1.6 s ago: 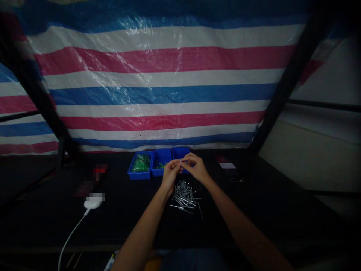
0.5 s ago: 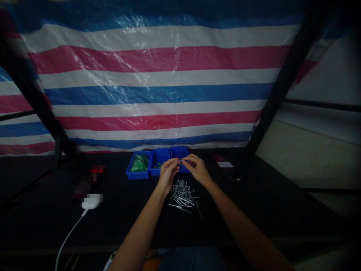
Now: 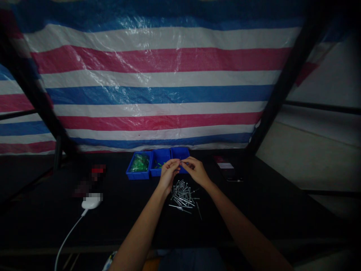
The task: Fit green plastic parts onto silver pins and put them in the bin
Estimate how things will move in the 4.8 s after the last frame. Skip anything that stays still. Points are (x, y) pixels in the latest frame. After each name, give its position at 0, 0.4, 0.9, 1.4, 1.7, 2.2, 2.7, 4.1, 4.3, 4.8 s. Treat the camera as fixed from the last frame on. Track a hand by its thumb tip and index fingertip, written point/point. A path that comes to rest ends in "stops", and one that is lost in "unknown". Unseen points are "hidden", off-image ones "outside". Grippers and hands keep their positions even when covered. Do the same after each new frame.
silver pin: (180, 162) (184, 162) (185, 162) (183, 163) (183, 163) (188, 160) hidden hidden hidden hidden
silver pin: hidden hidden hidden hidden hidden hidden hidden (197, 190) (198, 190) (185, 164)
left hand: (180, 162)/(180, 161) (185, 164)/(185, 167) (188, 167)/(187, 167) (184, 165)/(183, 164) (184, 165)/(183, 164) (195, 180)/(195, 181) (195, 183)/(196, 183) (196, 192)/(196, 192) (197, 190)/(197, 190) (187, 166)/(186, 166)
right hand: (182, 164)/(179, 164) (185, 162)/(181, 160) (186, 161)/(182, 159) (184, 165)/(181, 162) (183, 165)/(181, 163) (189, 159)/(188, 157) (200, 156)/(197, 154) (224, 167)/(221, 165) (208, 174)/(204, 173) (186, 165)/(183, 162)

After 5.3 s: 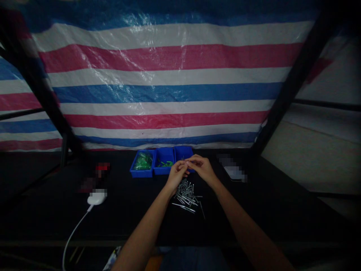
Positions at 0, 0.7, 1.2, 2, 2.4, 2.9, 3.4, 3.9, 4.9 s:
left hand: (189, 164)/(189, 165) (185, 161)/(185, 160) (183, 161)/(182, 156) (188, 162)/(187, 162) (192, 167)/(188, 164) (190, 165)/(186, 163) (187, 163)/(184, 163) (181, 162)/(179, 159) (195, 182)/(197, 178)
right hand: (188, 163)/(185, 162) (187, 165)/(184, 164) (184, 166)/(185, 162) (189, 163)/(186, 163) (192, 160)/(190, 155) (190, 162)/(187, 160) (188, 165)/(185, 164) (188, 159)/(188, 160) (242, 172)/(238, 172)

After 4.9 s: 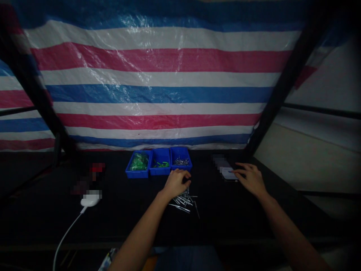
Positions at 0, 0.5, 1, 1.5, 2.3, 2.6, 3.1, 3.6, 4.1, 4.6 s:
left hand: (190, 182)/(192, 179) (189, 184)/(192, 183) (190, 184)/(193, 182) (190, 184)/(193, 183) (190, 184)/(193, 182) (189, 184)/(192, 182) (190, 184)/(192, 183) (190, 184)/(192, 182) (190, 184)/(192, 183) (188, 174)/(191, 173)
right hand: (236, 173)/(232, 172) (235, 166)/(232, 165) (230, 162)/(226, 159) (232, 160)/(227, 160) (235, 160)/(228, 161) (236, 163)/(230, 163) (234, 162)/(228, 161) (236, 163)/(229, 162) (239, 163)/(232, 164) (198, 170)/(195, 172)

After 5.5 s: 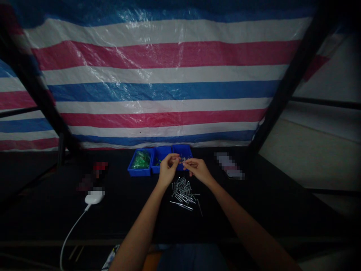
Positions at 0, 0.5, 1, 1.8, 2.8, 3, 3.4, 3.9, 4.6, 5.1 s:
left hand: (180, 159)/(180, 156) (181, 159)/(181, 160) (185, 163)/(183, 166) (187, 166)/(186, 167) (183, 162)/(182, 162) (183, 162)/(182, 162) (183, 162)/(182, 162) (181, 160)/(181, 162) (188, 173)/(190, 174) (182, 163)/(183, 161)
right hand: (184, 165)/(183, 165) (183, 165)/(182, 165) (185, 164)/(183, 162) (186, 162)/(183, 160) (187, 161)/(186, 161) (187, 161)/(185, 161) (186, 162)/(184, 161) (182, 166)/(182, 168) (190, 161)/(190, 162) (189, 181)/(188, 179)

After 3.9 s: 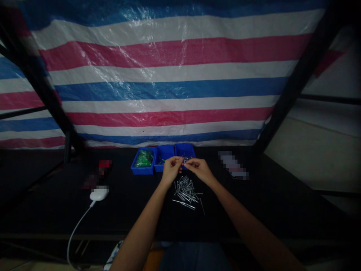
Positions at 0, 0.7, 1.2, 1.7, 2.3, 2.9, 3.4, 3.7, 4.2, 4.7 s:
silver pin: hidden hidden hidden (188, 184) (189, 165) (187, 162) stops
left hand: (184, 159)/(184, 160) (191, 172)/(193, 173) (185, 162)/(186, 160) (186, 163)/(188, 163) (184, 160)/(185, 161) (187, 161)/(187, 162) (188, 162)/(186, 161) (190, 164)/(189, 163) (190, 164)/(188, 162) (187, 162)/(186, 157)
right hand: (185, 165)/(185, 166) (193, 159)/(193, 160) (192, 179)/(191, 178) (190, 188)/(188, 187) (192, 168)/(191, 167) (188, 166)/(186, 164) (194, 159)/(189, 158) (193, 163)/(189, 158) (193, 160)/(190, 161) (187, 165)/(187, 169)

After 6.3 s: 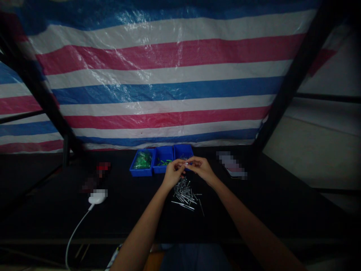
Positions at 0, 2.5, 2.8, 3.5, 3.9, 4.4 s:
silver pin: (186, 163) (201, 171) (201, 172) (190, 170) (188, 164) (187, 163)
white earbud: hidden hidden (139, 214) (98, 206) stops
right hand: (186, 165)/(185, 163) (203, 173)/(203, 173) (202, 172)/(201, 172) (192, 170)/(190, 169) (189, 167)/(187, 164) (187, 166)/(186, 158)

